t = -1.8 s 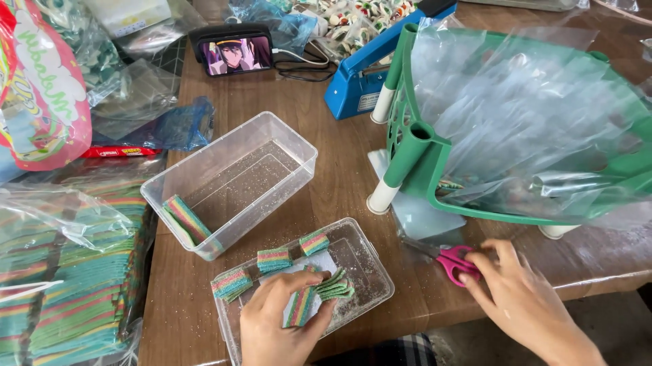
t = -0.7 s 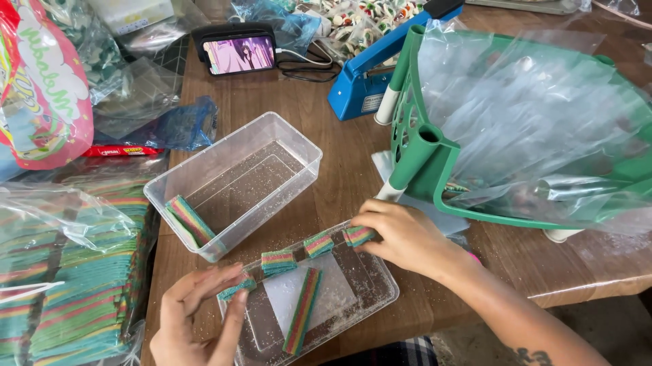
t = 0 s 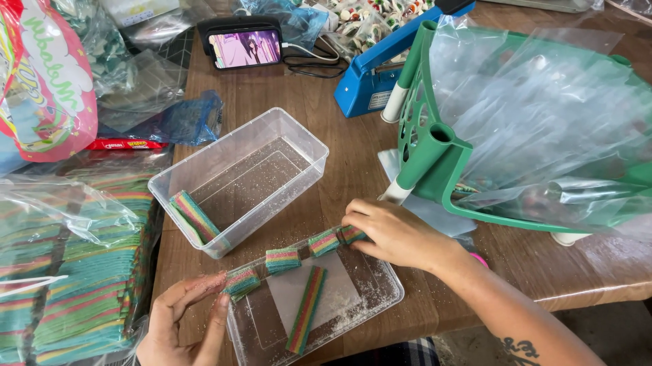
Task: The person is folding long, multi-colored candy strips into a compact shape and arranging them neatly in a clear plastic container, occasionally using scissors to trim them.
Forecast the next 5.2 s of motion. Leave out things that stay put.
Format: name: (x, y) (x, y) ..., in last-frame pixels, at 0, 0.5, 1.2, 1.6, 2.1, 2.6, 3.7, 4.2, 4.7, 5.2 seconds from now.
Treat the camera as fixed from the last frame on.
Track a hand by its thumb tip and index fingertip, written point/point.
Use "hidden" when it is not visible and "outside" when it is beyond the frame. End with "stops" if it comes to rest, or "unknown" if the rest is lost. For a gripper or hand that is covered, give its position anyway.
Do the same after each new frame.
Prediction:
stack of cut rainbow candy pieces: (352, 234) (349, 235) (366, 249) (366, 262) (369, 263) (371, 264) (360, 248) (353, 232) (349, 232) (347, 241)
left hand: (226, 294)/(209, 279) (226, 296)/(212, 281) (230, 297)/(217, 281) (282, 301)/(282, 293) (357, 269)/(359, 257) (364, 283)/(363, 259) (317, 304)/(307, 285) (297, 297)/(291, 289) (263, 306)/(259, 299) (243, 298)/(232, 282)
right hand: (354, 247)/(346, 227) (359, 234)/(339, 226) (364, 264)/(353, 249) (378, 276)/(369, 254) (411, 260)/(358, 235) (385, 265)/(369, 249) (371, 257)/(366, 241) (366, 239)/(355, 227) (353, 250)/(339, 220) (334, 255)/(327, 231)

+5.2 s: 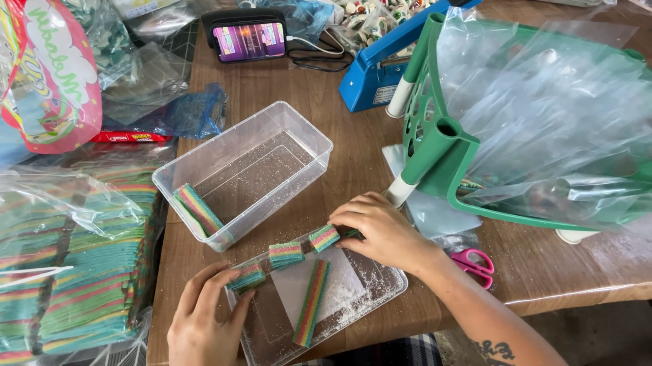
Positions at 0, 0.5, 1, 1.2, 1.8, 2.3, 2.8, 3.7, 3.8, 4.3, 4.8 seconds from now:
left hand: (247, 287)/(237, 271) (249, 285)/(239, 260) (242, 294)/(219, 262) (233, 296)/(218, 269) (253, 280)/(244, 253) (251, 281)/(246, 255) (248, 278)/(244, 259) (204, 275)/(204, 263) stops
right hand: (338, 247)/(331, 223) (336, 245)/(327, 223) (370, 231)/(355, 204) (372, 239)/(362, 215) (408, 273)/(403, 260) (411, 272)/(407, 261) (411, 272)/(407, 262) (197, 191)/(212, 196) (192, 192)/(206, 199) (179, 194)/(177, 191) (197, 187)/(187, 189)

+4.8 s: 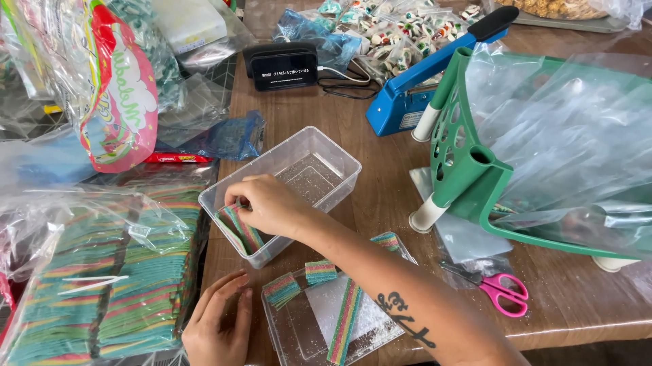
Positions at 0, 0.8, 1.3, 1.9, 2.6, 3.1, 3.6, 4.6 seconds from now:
rainbow candy strips: (238, 224) (251, 237) (367, 286) (397, 311) (409, 290) (417, 275) (423, 306) (437, 337)
left hand: (245, 290)/(249, 279) (237, 279)/(237, 265) (368, 291)/(356, 285) (388, 310)/(380, 304) (393, 322)/(380, 289) (389, 313)/(382, 284) (405, 330)/(406, 324) (427, 347)/(425, 337)
right hand: (238, 207)/(229, 210) (266, 218)/(257, 221) (382, 284)/(386, 273) (410, 299)/(407, 292) (454, 274)/(458, 266) (462, 252)/(463, 247) (447, 303)/(454, 299) (436, 363)/(452, 333)

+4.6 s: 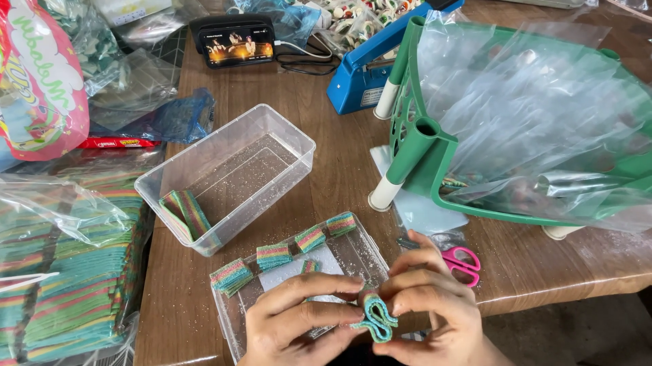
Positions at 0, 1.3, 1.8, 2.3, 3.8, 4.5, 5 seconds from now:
pink-handled scissors: (450, 261) (488, 297) (411, 331) (401, 330) hidden (478, 265) (478, 265)
rainbow candy strips: (376, 316) (347, 254) (362, 267) (372, 295) (407, 339) (381, 285) (365, 277)
left hand: (363, 327)/(362, 317) (331, 254)/(350, 254) (348, 270)/(356, 260) (370, 300)/(369, 282) (401, 348)/(405, 321) (382, 292)/(380, 286) (355, 292)/(346, 266)
right hand: (378, 342)/(394, 311) (469, 280)/(470, 289) (398, 358)/outside (433, 354)/(388, 345) unknown

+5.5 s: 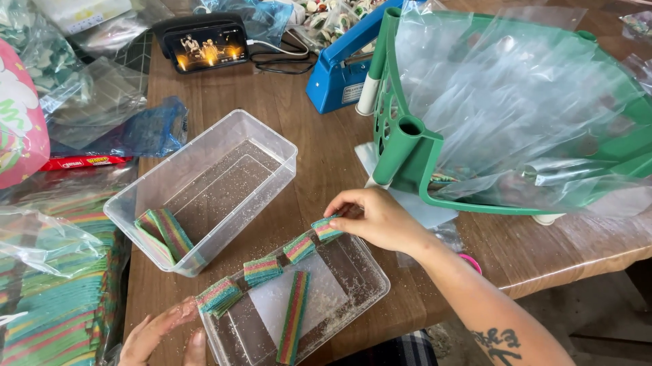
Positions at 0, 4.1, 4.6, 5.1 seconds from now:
rainbow candy strips: (163, 235) (163, 235) (172, 221) (180, 223)
left hand: (202, 323)/(197, 305) (79, 205)/(70, 183) unknown
right hand: (331, 225)/(328, 221) (244, 186)/(230, 179) (171, 215)/(156, 198) (165, 219)/(155, 201)

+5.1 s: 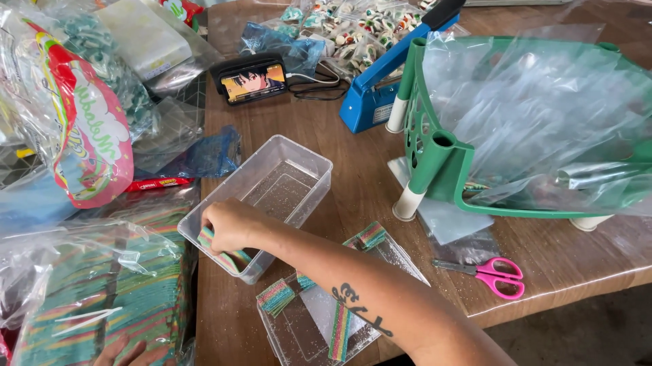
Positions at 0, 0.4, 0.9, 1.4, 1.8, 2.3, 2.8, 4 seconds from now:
rainbow candy strips: (224, 252) (252, 243) (364, 298) (398, 325) (391, 327) (395, 299) (385, 266) (374, 261)
right hand: (215, 251)/(206, 234) (268, 255)/(240, 220) (429, 312)/(413, 308) (403, 313)/(405, 305) (398, 318)/(402, 308) (410, 290)/(406, 281) (416, 231)/(413, 226) (418, 249)/(420, 244)

